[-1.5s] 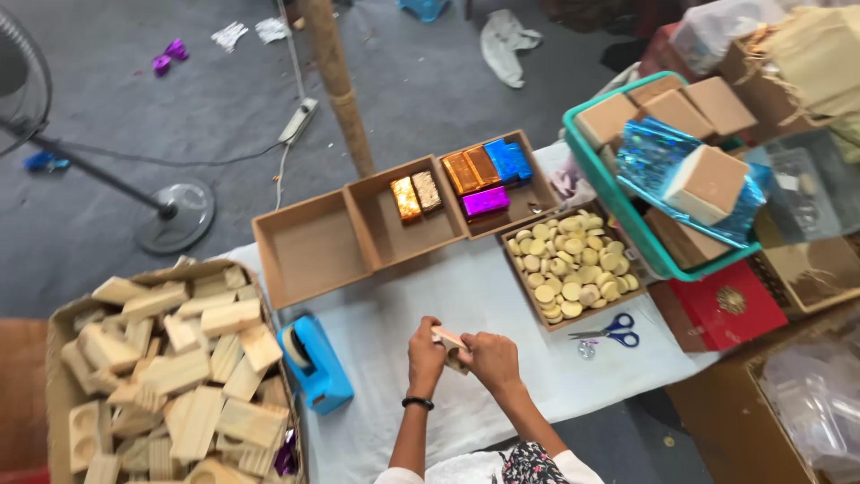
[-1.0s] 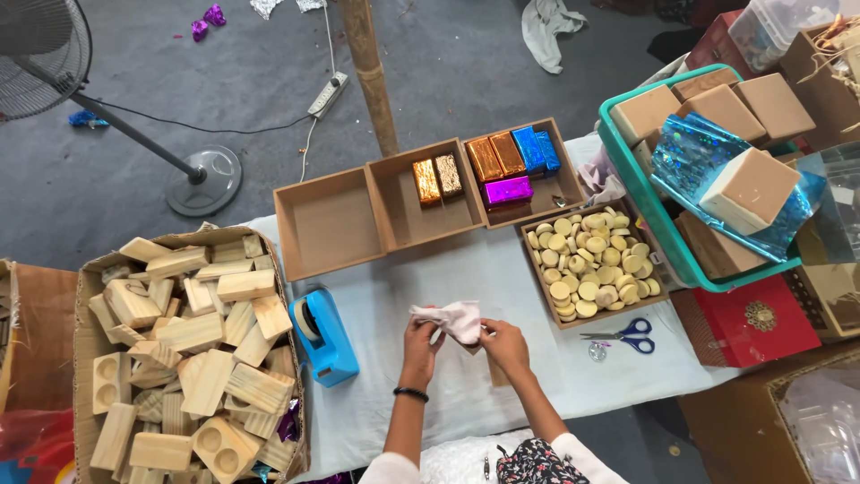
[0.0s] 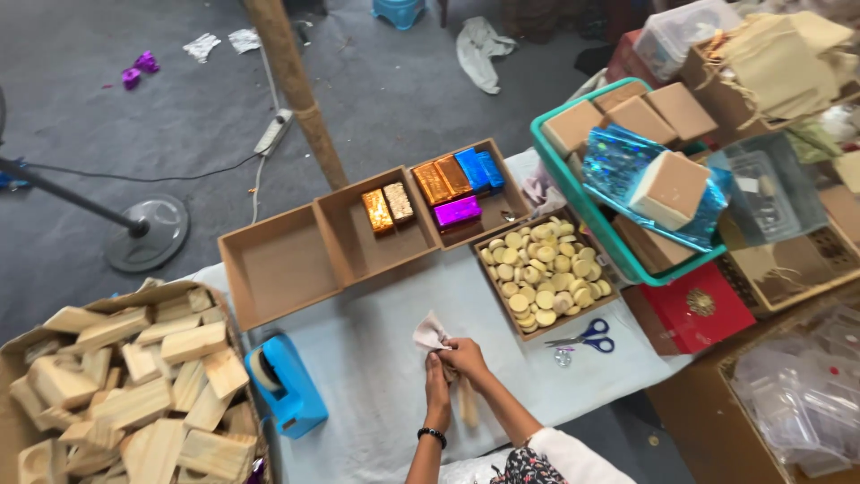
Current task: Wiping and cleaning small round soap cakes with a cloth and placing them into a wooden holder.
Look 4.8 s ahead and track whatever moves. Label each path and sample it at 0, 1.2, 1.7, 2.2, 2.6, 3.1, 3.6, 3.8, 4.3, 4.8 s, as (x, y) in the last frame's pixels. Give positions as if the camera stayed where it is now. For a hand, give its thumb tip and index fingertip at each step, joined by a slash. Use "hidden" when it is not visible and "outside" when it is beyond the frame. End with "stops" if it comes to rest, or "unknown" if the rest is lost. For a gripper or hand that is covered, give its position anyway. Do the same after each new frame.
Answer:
pale pink cloth: (430, 332) (559, 356) (585, 340) (590, 354) (593, 351) (595, 352) (591, 352) stops
wooden holder with two round recesses: (446, 367) (461, 341) (435, 295) (433, 291) (433, 291) (433, 291) (433, 291) (433, 291) (432, 290) (367, 320)
plain wooden block: (468, 401) (466, 379) (404, 312) (404, 312) (404, 312) (404, 312) (404, 312) (404, 312) (404, 312) (323, 363)
left hand: (432, 356)/(441, 347) (447, 341)/(468, 351) (409, 299)/(394, 273) (543, 258)/(555, 241) (558, 252)/(558, 235) (563, 248)/(572, 238) (536, 264)/(533, 259) (476, 331)/(472, 330) (438, 316)/(438, 297) (350, 340)/(346, 321)
right hand: (439, 356)/(440, 351) (573, 363)/(569, 359) (607, 347)/(607, 348) (610, 358)/(611, 359) (613, 358)/(616, 361) (615, 358)/(615, 359) (610, 358)/(610, 360) (610, 356)/(608, 358) (614, 359)/(615, 361) (611, 351)/(611, 351)

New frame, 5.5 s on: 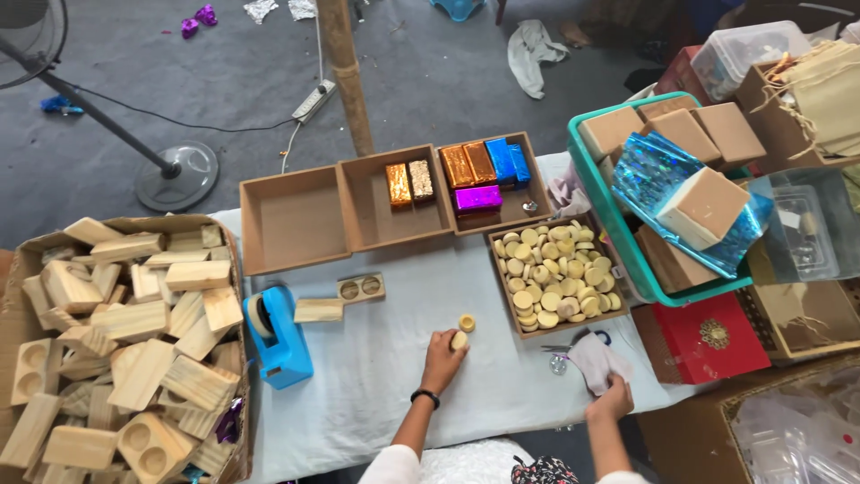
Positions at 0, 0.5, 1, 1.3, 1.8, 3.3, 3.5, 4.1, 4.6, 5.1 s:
pale pink cloth: (595, 360) (473, 309) (431, 333) (429, 337) (427, 334) (441, 344) (437, 347) (445, 343) (450, 342) (456, 342)
left hand: (463, 349)/(456, 329) (441, 347)/(438, 330) (442, 350)/(441, 343) (431, 351)/(433, 343) (433, 346)/(434, 335) (433, 355)/(432, 355) (431, 350)/(431, 349) (443, 347)/(439, 329) stops
right hand: (612, 373)/(610, 372) (475, 339)/(471, 329) (456, 338)/(452, 340) (453, 343)/(457, 330) (440, 356)/(442, 335) (455, 340)/(450, 323) (451, 341)/(447, 324) (458, 341)/(457, 325) (456, 336)/(451, 323) (462, 334)/(459, 319)

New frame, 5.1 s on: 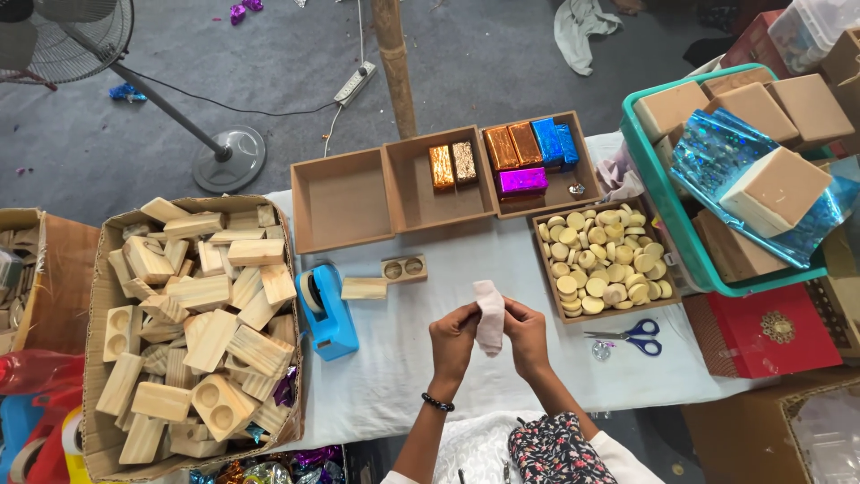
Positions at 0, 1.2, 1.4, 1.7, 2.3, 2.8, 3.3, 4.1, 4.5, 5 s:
pale pink cloth: (489, 316) (482, 262) (475, 257) (475, 260) (478, 262) (469, 264) (475, 259) (486, 276) (490, 267) (469, 265)
left hand: (475, 314)/(479, 303) (470, 257)/(466, 232) (464, 262)/(464, 238) (469, 258)/(466, 234) (470, 259)/(467, 235) (468, 265)/(467, 239) (467, 264)/(469, 249) (473, 263)/(472, 244) (473, 253)/(474, 233) (464, 262)/(463, 239)
right hand: (496, 308)/(493, 294) (490, 249)/(490, 225) (490, 247)/(488, 226) (490, 244)/(491, 221) (490, 247)/(490, 225) (487, 249)/(487, 226) (491, 245)/(491, 224) (477, 257)/(469, 241) (498, 254)/(479, 241) (474, 249)/(474, 233)

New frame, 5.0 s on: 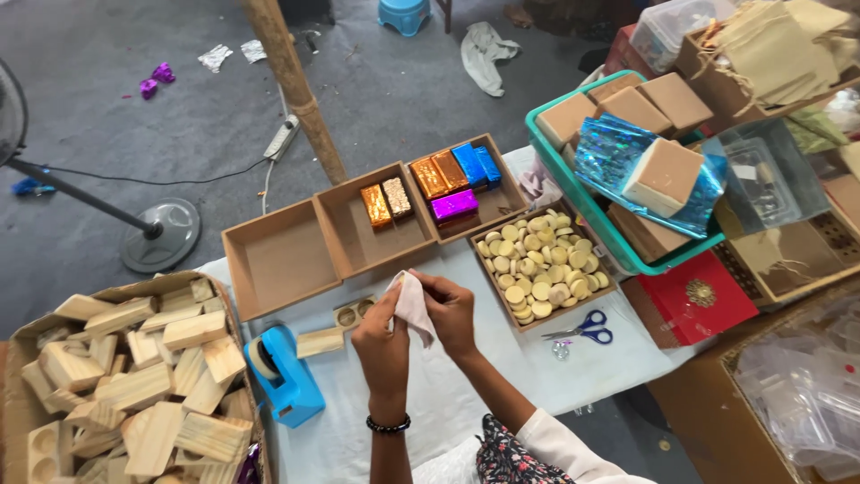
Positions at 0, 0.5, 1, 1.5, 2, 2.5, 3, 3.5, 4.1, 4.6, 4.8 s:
pale pink cloth: (413, 305) (409, 305) (417, 319) (419, 325) (409, 305) (428, 323) (405, 323) stops
left hand: (404, 305)/(398, 283) (401, 307)/(393, 290) (398, 314)/(392, 286) (404, 310)/(395, 289) (396, 310)/(394, 292) (402, 312)/(395, 298) (401, 320)/(393, 302) (401, 319)/(393, 300) (400, 318)/(391, 300) (406, 317)/(401, 305) (406, 317)/(399, 295)
right hand: (415, 289)/(413, 272) (413, 293)/(410, 274) (412, 299)/(402, 291) (406, 307)/(404, 289) (417, 298)/(412, 280) (425, 301)/(415, 292) (415, 308)/(408, 291) (416, 303)/(408, 296) (412, 304)/(409, 286) (412, 307)/(407, 285) (418, 301)/(412, 282)

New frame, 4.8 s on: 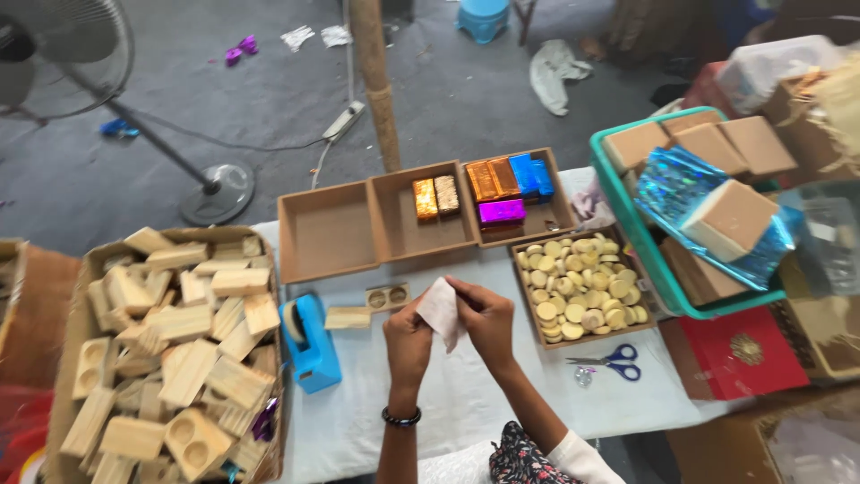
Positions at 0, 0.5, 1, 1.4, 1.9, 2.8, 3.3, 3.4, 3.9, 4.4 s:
pale pink cloth: (439, 311) (454, 304) (450, 300) (490, 286) (528, 287) (511, 300) (468, 349) (468, 347) (464, 385) (467, 380)
round yellow soap cake: (499, 333) (499, 333) (499, 333) (499, 333) (499, 333) (462, 306) (469, 323) (463, 332) (441, 380) (452, 370)
left hand: (440, 308)/(436, 286) (446, 302)/(444, 279) (442, 310)/(442, 281) (439, 291)/(440, 286) (457, 278)/(457, 277) (460, 311)/(452, 304) (468, 330)/(460, 314) (462, 336)/(457, 321) (433, 384)/(433, 367) (454, 374)/(452, 360)
right hand: (454, 295)/(451, 276) (465, 288)/(461, 275) (465, 288)/(460, 274) (507, 273)/(500, 268) (543, 279)/(537, 270) (528, 289)/(521, 282) (478, 330)/(475, 312) (474, 334)/(472, 317) (476, 370)/(464, 359) (470, 363)/(463, 341)

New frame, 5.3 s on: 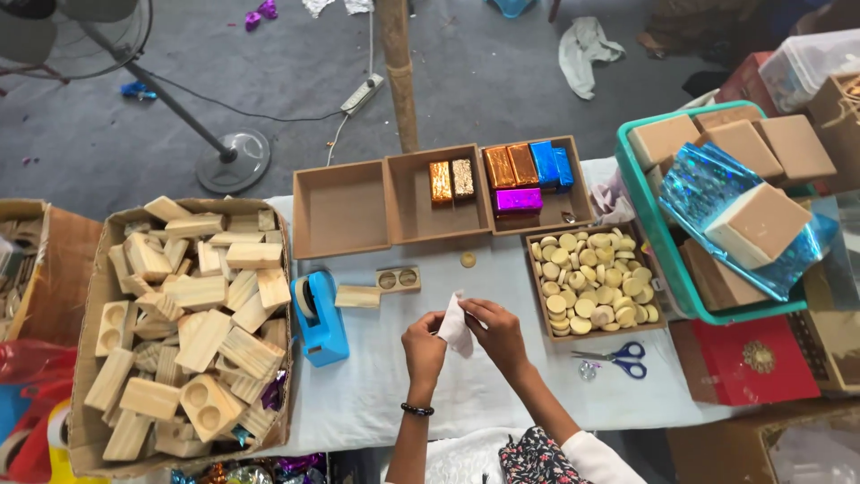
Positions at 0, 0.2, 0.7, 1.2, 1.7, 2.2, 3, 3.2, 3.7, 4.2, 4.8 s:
pale pink cloth: (456, 325) (453, 314) (452, 310) (468, 311) (472, 303) (461, 306) (461, 324) stops
left hand: (453, 320)/(449, 312) (449, 312)/(448, 307) (446, 314)/(446, 294) (461, 318)/(462, 295) (462, 310)/(460, 296) (457, 311)/(456, 297) (456, 327)/(454, 308) (450, 327)/(451, 311) (448, 324)/(449, 307) (452, 320)/(452, 302) (455, 323)/(457, 301)
right hand: (465, 316)/(463, 301) (464, 304)/(463, 290) (460, 306)/(456, 289) (478, 303)/(478, 289) (476, 297)/(478, 287) (471, 297)/(473, 285) (468, 313)/(466, 298) (464, 321)/(461, 303) (467, 316)/(467, 300) (465, 317)/(463, 298) (472, 315)/(471, 296)

